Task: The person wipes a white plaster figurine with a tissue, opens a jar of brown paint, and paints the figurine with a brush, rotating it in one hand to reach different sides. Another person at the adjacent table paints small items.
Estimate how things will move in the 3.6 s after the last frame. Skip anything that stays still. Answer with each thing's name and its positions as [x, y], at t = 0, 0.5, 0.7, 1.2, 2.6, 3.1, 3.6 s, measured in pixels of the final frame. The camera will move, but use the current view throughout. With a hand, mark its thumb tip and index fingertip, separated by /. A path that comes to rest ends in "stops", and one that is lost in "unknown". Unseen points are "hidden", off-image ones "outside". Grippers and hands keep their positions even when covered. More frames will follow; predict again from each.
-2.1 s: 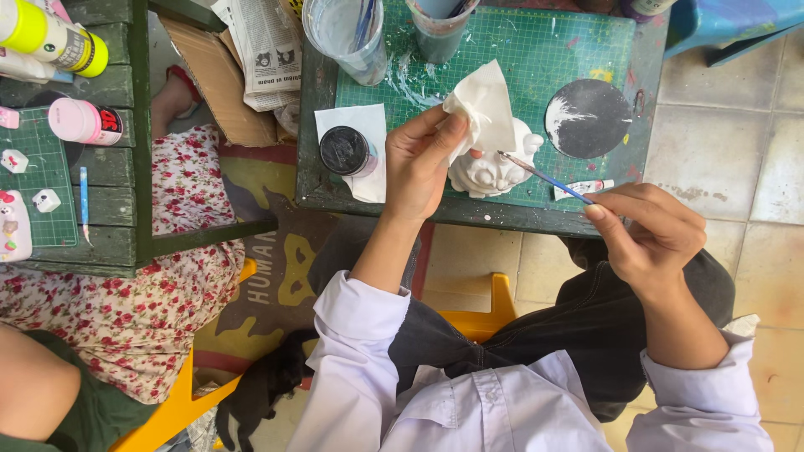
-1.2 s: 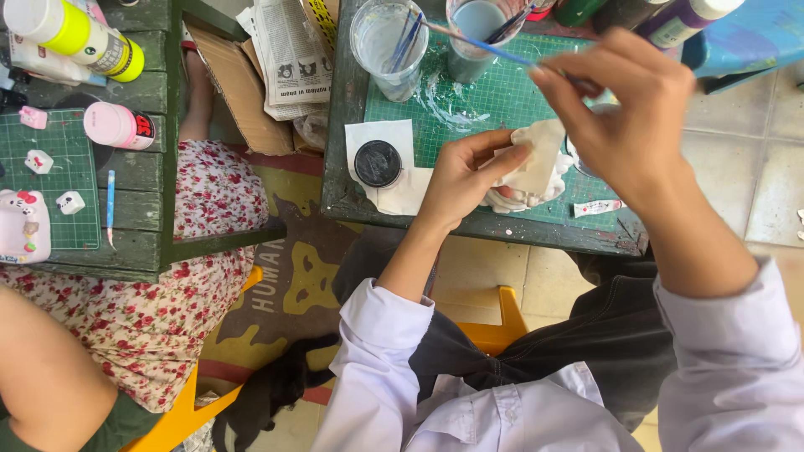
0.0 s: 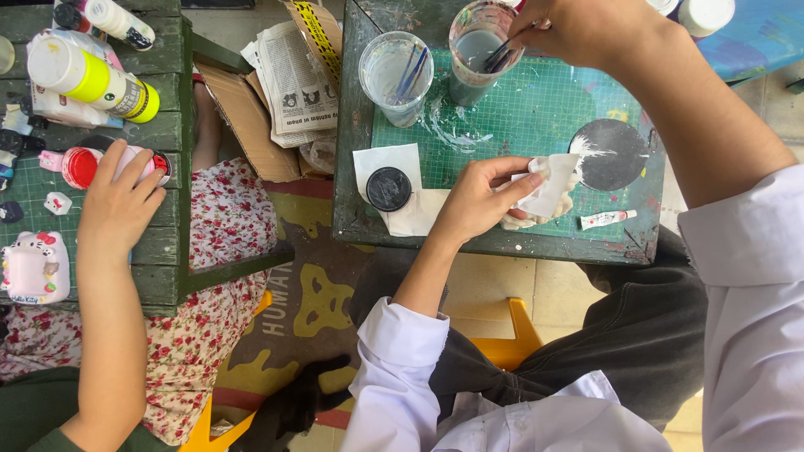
white tissue: [548, 185] [548, 202] [554, 202] [544, 212] [579, 216] [600, 215] [605, 218]
left hand: [538, 180]/[544, 168] [537, 195]/[544, 182] [541, 195]/[548, 182] [534, 205]/[541, 193] [572, 212]/[577, 197] [591, 211]/[595, 197] [598, 212]/[601, 199]
right hand: [510, 43]/[510, 31] [539, 15]/[562, 24] [535, 18]/[557, 22] [518, 38]/[539, 37] [514, 41]/[530, 38] [515, 23]/[524, 22] unknown

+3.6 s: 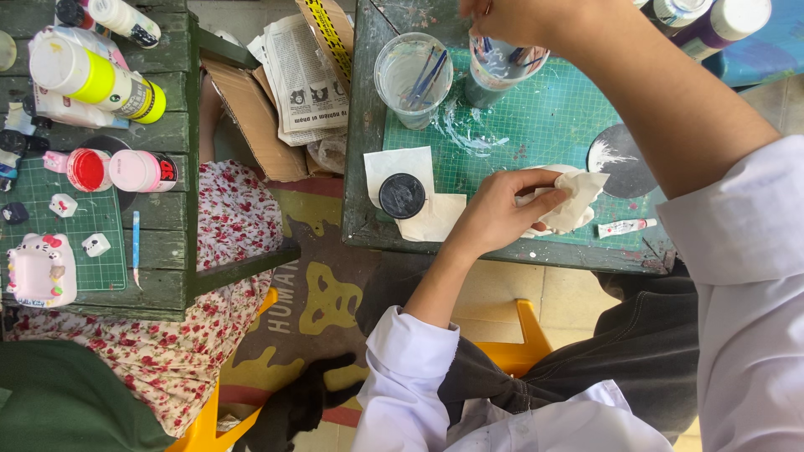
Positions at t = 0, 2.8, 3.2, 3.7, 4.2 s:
blue-handled paintbrush: hidden hidden [581, 165] [575, 199] [582, 215]
white tissue: [573, 200] [544, 132] [524, 149] [526, 189] [446, 162]
left hand: [566, 194]/[571, 181] [520, 146]/[538, 133] [515, 184]/[524, 149] [521, 214]/[535, 183] [466, 168]/[473, 151]

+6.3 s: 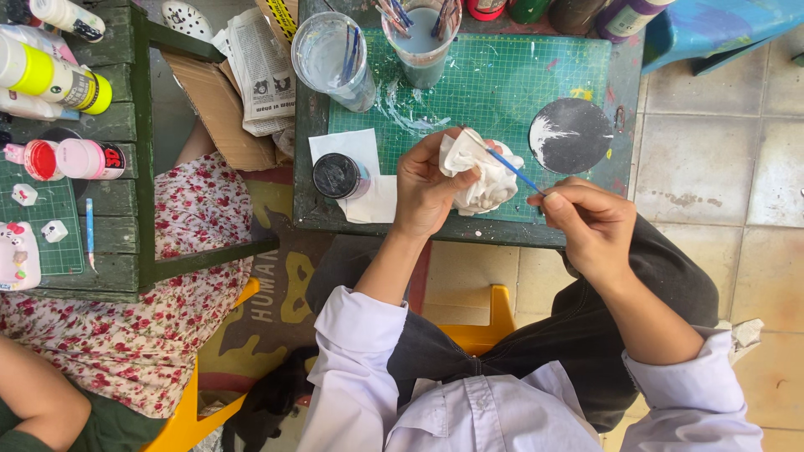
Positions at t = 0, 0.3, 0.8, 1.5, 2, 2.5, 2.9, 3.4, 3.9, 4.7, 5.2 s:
blue-handled paintbrush: [510, 167] [482, 157] [489, 173] [505, 173] [504, 167] [515, 161] [516, 156] [549, 144] [562, 150] [642, 132] [635, 116]
white tissue: [471, 166] [477, 165] [458, 157] [449, 143] [437, 136] [442, 129] [430, 118] [475, 135] [475, 150] [513, 130] [508, 131]
left hand: [472, 174]/[465, 134] [486, 181]/[481, 140] [471, 167]/[462, 127] [462, 153]/[452, 109] [451, 143]/[435, 104] [456, 135]/[438, 93] [444, 122]/[420, 78] [484, 144]/[483, 93] [483, 138]/[486, 118] [521, 112]/[531, 107] [508, 110]/[516, 100]
right hand: [550, 197]/[542, 202] [526, 198]/[517, 198] [520, 210]/[523, 203] [553, 199]/[537, 216] [554, 204]/[557, 194] [579, 184]/[567, 191] [579, 187]/[583, 183] [624, 171]/[630, 168] [631, 166]/[640, 167] [684, 137]/[677, 126] [724, 109]/[698, 106]

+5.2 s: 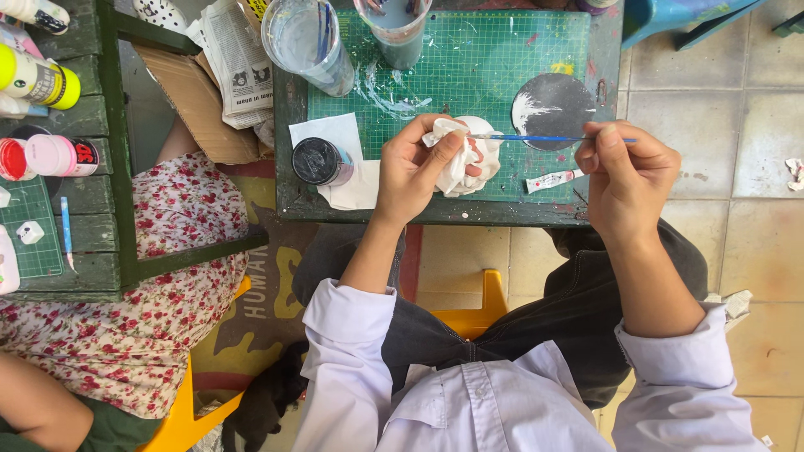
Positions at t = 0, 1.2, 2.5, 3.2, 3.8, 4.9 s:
blue-handled paintbrush: [550, 138] [479, 105] [481, 94] [452, 101] [449, 95] [461, 83]
white tissue: [457, 153] [495, 152] [519, 133] [502, 129] [476, 116] [503, 120]
left hand: [455, 139]/[462, 130] [495, 157]/[500, 132] [505, 170]/[521, 125] [501, 150]/[502, 121] [478, 122]/[480, 101] [493, 128]/[498, 115]
right hand: [606, 134]/[591, 131] [517, 163]/[518, 149] [532, 158]/[538, 114] [515, 153]/[521, 146] [519, 144]/[530, 138] [512, 150]/[525, 155]

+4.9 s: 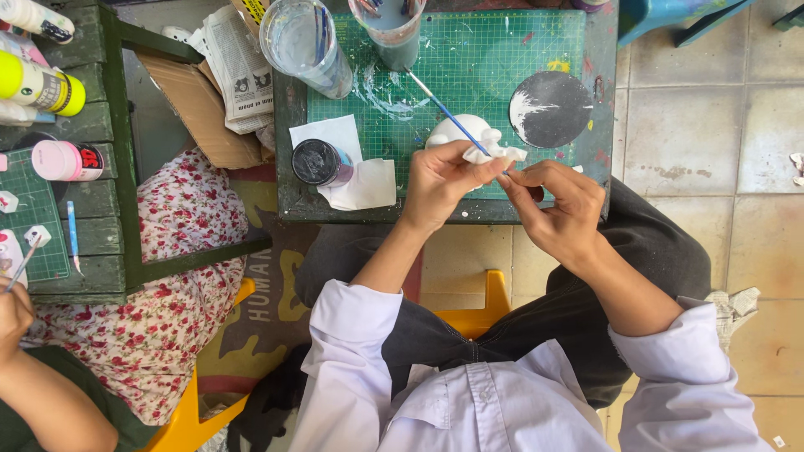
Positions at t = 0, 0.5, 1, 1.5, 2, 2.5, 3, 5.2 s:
blue-handled paintbrush: [457, 123] [445, 127] [447, 129] [451, 120] [458, 140] [464, 138] [466, 135] outside
white tissue: [495, 153] [472, 148] [464, 151] [491, 151] [435, 126] [398, 103] [403, 101] [427, 128]
left hand: [486, 160]/[490, 149] [472, 155]/[477, 140] [474, 148]/[480, 143] [488, 159]/[494, 147] [441, 133]/[444, 127] [399, 107]/[402, 96] [403, 102]/[406, 95] [453, 121]/[458, 104]
right hand: [503, 179]/[515, 183] [502, 175]/[503, 176] [502, 172]/[508, 174] [499, 174]/[510, 175] [515, 181]/[519, 183] [529, 168]/[526, 177] [531, 157]/[529, 157] [566, 30]/outside

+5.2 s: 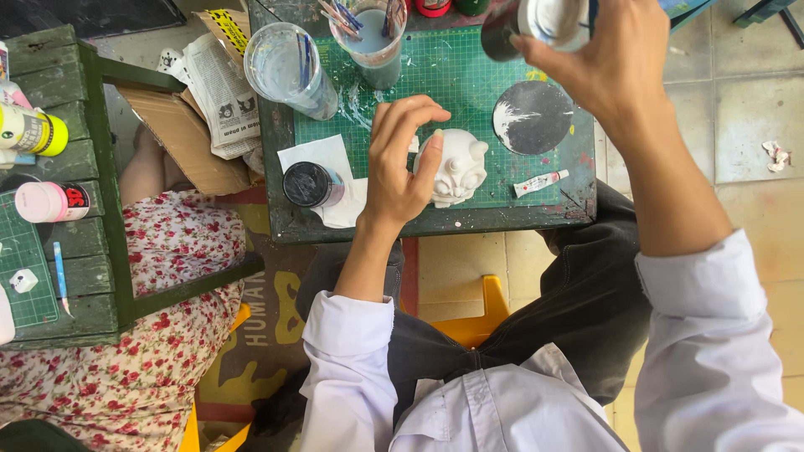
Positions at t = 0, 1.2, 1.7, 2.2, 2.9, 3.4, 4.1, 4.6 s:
blue-handled paintbrush: [593, 15] hidden [599, 172] [608, 167] [597, 181] [599, 184] [617, 166] [620, 166]
brown paint jar with white lid: [534, 25] [528, 213] [519, 240] [520, 239] [521, 250] [521, 246] [522, 232] [523, 231]
left hand: [438, 137]/[441, 120] [541, 245]/[516, 201] [530, 276]/[513, 233] [527, 278]/[514, 227] [529, 280]/[509, 233] [526, 275]/[509, 220] [527, 266]/[503, 220] [526, 266]/[507, 218]
right hand: [537, 45]/outside [512, 234]/[537, 178] [504, 256]/[523, 211] [517, 273]/[518, 207] [539, 278]/[511, 224] [546, 276]/[508, 222] [540, 259]/[521, 203] [544, 260]/[523, 200]

